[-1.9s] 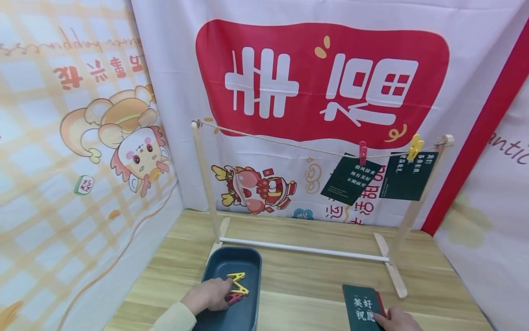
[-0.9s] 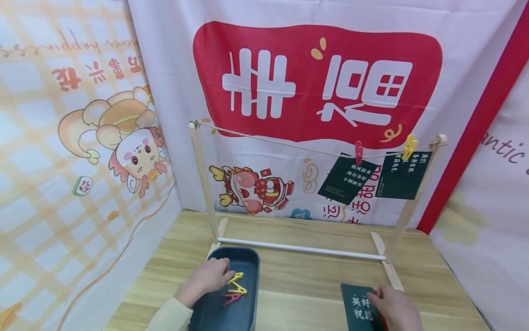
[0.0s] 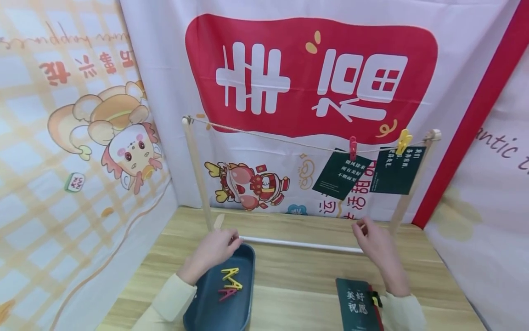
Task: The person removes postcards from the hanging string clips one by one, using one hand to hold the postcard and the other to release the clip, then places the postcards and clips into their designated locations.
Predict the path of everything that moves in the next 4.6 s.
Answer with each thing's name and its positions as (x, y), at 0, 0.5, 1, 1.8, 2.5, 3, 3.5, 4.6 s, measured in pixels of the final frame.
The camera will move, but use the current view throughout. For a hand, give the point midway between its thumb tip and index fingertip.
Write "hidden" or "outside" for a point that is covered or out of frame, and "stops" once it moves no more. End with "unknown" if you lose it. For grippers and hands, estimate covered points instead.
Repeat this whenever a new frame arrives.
left hand: (238, 243) (256, 219) (271, 195) (318, 150) (344, 145) (351, 141) (354, 144) (355, 134)
right hand: (349, 225) (348, 203) (351, 193) (343, 187) (345, 190) (343, 192) (346, 192) (345, 196)

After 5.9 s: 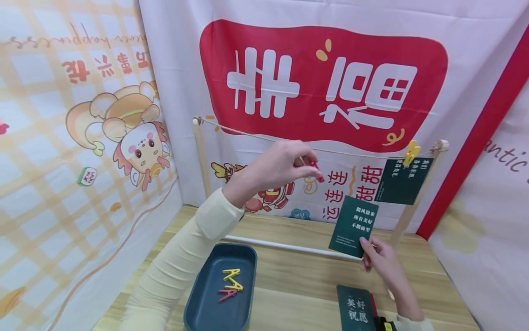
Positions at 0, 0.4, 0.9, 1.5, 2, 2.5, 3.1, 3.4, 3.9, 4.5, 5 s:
green postcard with horizontal text: (354, 227) (355, 251) (357, 277) (357, 297) (356, 304) (363, 307) (359, 309) (358, 309) (358, 310) stops
red clothespin: (317, 171) (291, 191) (264, 209) (242, 255) (239, 283) (237, 296) (230, 292) stops
left hand: (315, 172) (289, 191) (258, 209) (238, 255) (234, 282) (230, 293) (224, 302) (223, 305) (228, 299) (244, 253) (262, 224)
right hand: (357, 243) (355, 262) (363, 292) (362, 311) (363, 319) (370, 322) (368, 326) (366, 327) (367, 317) (394, 263) (412, 226)

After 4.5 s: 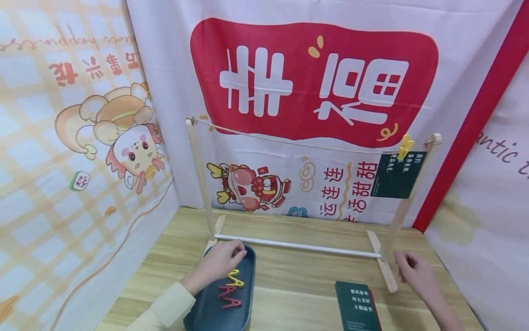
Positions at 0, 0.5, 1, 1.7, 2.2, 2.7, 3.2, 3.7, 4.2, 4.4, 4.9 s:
green postcard with sideways text: (398, 175) (398, 175) (398, 175) (398, 175) (398, 175) (398, 175) (398, 175) (401, 182) (401, 182) (402, 182) (403, 186)
yellow clothespin: (405, 147) (405, 147) (405, 147) (405, 147) (405, 147) (405, 144) (405, 140) (407, 141) (408, 148) (408, 143) (410, 129)
left hand: (242, 253) (259, 224) (288, 207) (343, 156) (391, 140) (403, 146) (406, 149) (409, 147) (408, 141) (408, 137) (409, 125)
right hand: (391, 258) (408, 220) (414, 203) (416, 185) (418, 183) (417, 183) (416, 183) (415, 183) (413, 184) (413, 185) (415, 191)

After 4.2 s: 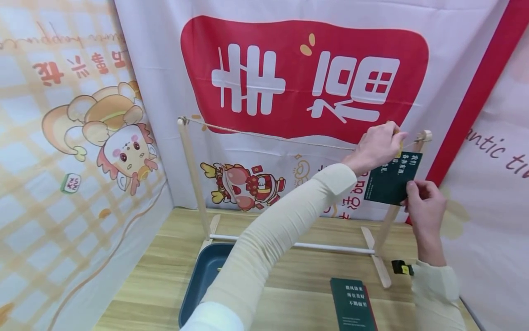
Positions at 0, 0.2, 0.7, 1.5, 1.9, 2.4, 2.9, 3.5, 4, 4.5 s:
green postcard with sideways text: (393, 178) (393, 179) (395, 182) (382, 208) (371, 222) (356, 245) (347, 271) (356, 290) (356, 298) hidden
yellow clothespin: (399, 145) (400, 140) (401, 126) (404, 134) (392, 156) (350, 188) (310, 219) (265, 243) (236, 274) hidden
left hand: (399, 138) (398, 134) (400, 122) (394, 137) (378, 162) (339, 191) (301, 219) (258, 244) (230, 276) unknown
right hand: (404, 181) (405, 181) (406, 188) (393, 209) (382, 222) (363, 239) (353, 265) (359, 284) (361, 297) unknown

